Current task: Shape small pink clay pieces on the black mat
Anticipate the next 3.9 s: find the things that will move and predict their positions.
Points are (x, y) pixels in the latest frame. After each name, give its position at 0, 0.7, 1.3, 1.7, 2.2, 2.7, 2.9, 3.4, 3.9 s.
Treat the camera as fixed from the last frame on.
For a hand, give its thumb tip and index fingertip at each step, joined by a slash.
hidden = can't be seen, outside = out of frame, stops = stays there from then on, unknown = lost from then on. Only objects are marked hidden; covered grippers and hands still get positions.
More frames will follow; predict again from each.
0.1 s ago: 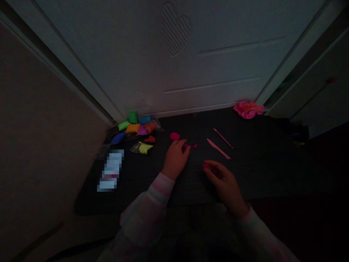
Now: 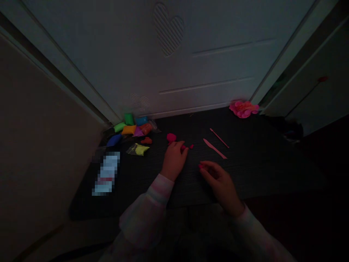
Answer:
pink clay figure: (183, 148) (194, 167) (198, 181) (201, 182) (205, 186) (193, 170) (184, 164) (189, 170) (197, 176)
small pink clay ball: (201, 166) (209, 178) (212, 187) (215, 188) (217, 185) (219, 178) (208, 174) hidden hidden
left hand: (187, 148)/(186, 142) (189, 166)/(189, 155) (207, 206)/(197, 168) (207, 202)/(203, 169) (205, 200)/(209, 170) (195, 180)/(192, 160) (178, 166)/(181, 155) (184, 172)/(184, 161) (192, 179)/(193, 168)
right hand: (201, 169)/(200, 164) (209, 185)/(209, 177) (213, 195)/(212, 187) (215, 196)/(215, 189) (216, 193)/(217, 186) (218, 182)/(221, 174) (215, 174)/(213, 173) (205, 180)/(200, 177) (202, 187)/(202, 179)

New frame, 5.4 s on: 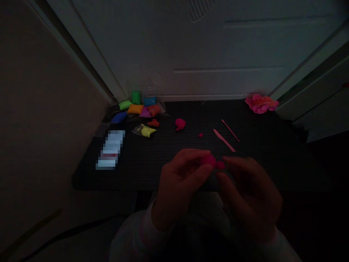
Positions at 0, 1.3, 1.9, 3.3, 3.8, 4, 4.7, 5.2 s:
small pink clay ball: (220, 165) (221, 163) (215, 162) (219, 170) (222, 169) (219, 167) (215, 168) (210, 170)
left hand: (211, 168)/(209, 155) (212, 171)/(208, 156) (204, 161)/(205, 154) (209, 175)/(203, 155) (206, 178)/(214, 158) (205, 174)/(210, 156) (203, 173)/(205, 154) (199, 171)/(201, 152)
right hand: (218, 175)/(220, 162) (221, 170)/(220, 164) (221, 171)/(214, 154) (217, 179)/(216, 170) (219, 176)/(217, 169) (217, 174)/(215, 164) (214, 176)/(214, 169) (210, 178)/(210, 172)

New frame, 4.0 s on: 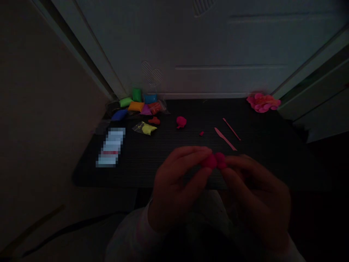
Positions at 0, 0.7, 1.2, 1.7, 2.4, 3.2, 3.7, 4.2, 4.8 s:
pink clay figure: (212, 161) (208, 159) (205, 160) (205, 160) (206, 165) (192, 169) (211, 195) (217, 196) (211, 177)
small pink clay ball: (222, 164) (217, 165) (212, 167) (211, 168) (216, 165) (225, 176) (236, 202) (235, 204) hidden
left hand: (208, 171)/(214, 154) (206, 170)/(208, 151) (201, 169)/(204, 149) (201, 169)/(206, 152) (207, 180)/(206, 154) (195, 180)/(194, 158) (211, 232)/(203, 172) (214, 231)/(213, 179) (224, 206)/(215, 162)
right hand: (220, 171)/(217, 162) (216, 174)/(217, 167) (212, 175)/(212, 169) (211, 176)/(210, 171) (209, 179)/(214, 165) (226, 178)/(225, 176) (232, 209)/(240, 207) (231, 208)/(239, 206) (222, 192)/(225, 190)

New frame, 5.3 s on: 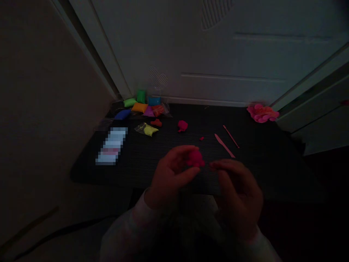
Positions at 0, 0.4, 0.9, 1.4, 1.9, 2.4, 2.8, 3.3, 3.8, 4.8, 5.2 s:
pink clay figure: (196, 159) (187, 153) (187, 153) (187, 154) (189, 153) (189, 153) (188, 152) (188, 150) (189, 147) (193, 124) (193, 125)
left hand: (200, 171)/(196, 149) (189, 160)/(191, 152) (185, 160)/(186, 146) (184, 158)/(190, 150) (186, 157)/(191, 150) (186, 155)/(191, 152) (186, 158)/(190, 148) (190, 158)/(190, 146) (190, 149)/(189, 143) (192, 127)/(191, 121) (194, 127)/(193, 122)
right hand: (217, 174)/(216, 167) (207, 162)/(204, 159) (203, 159)/(200, 155) (192, 157)/(190, 157) (193, 156)/(191, 155) (193, 156)/(192, 155) (193, 156)/(192, 154) (192, 154)/(191, 153) (196, 149)/(195, 146) (197, 124)/(197, 121) (198, 123)/(197, 124)

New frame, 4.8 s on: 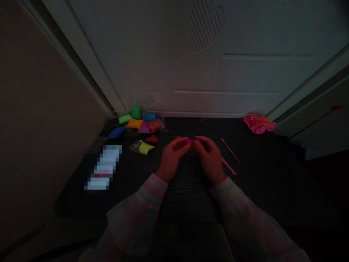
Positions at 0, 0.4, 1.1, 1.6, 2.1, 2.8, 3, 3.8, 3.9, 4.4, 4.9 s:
right hand: (195, 143)/(195, 139) (196, 142)/(195, 142) (197, 144)/(198, 141) (195, 146)/(195, 143) (196, 145)/(197, 139) (198, 147)/(200, 140) (196, 148)/(198, 144) (198, 148)/(197, 144) (199, 147)/(198, 144) (193, 151)/(193, 148) (193, 151)/(194, 147)

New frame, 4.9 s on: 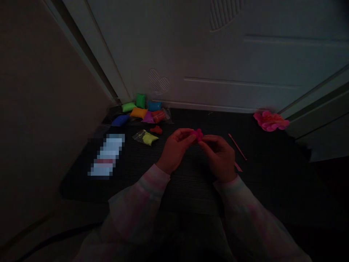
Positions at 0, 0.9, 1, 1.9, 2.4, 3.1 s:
pink clay figure: (198, 135) (197, 140) (197, 140) (199, 151) stops
tiny pink clay bit: (205, 149) (205, 149) (205, 149) (210, 138) (213, 137) hidden
left hand: (196, 136)/(194, 132) (196, 139)/(195, 132) (196, 139)/(194, 133) (203, 151)/(202, 145) (196, 142)/(199, 140) (190, 135)/(193, 137)
right hand: (199, 144)/(201, 140) (211, 139)/(210, 136) (206, 144)/(205, 141) (208, 139)/(207, 137) (212, 135)/(209, 138) (207, 138)/(207, 143)

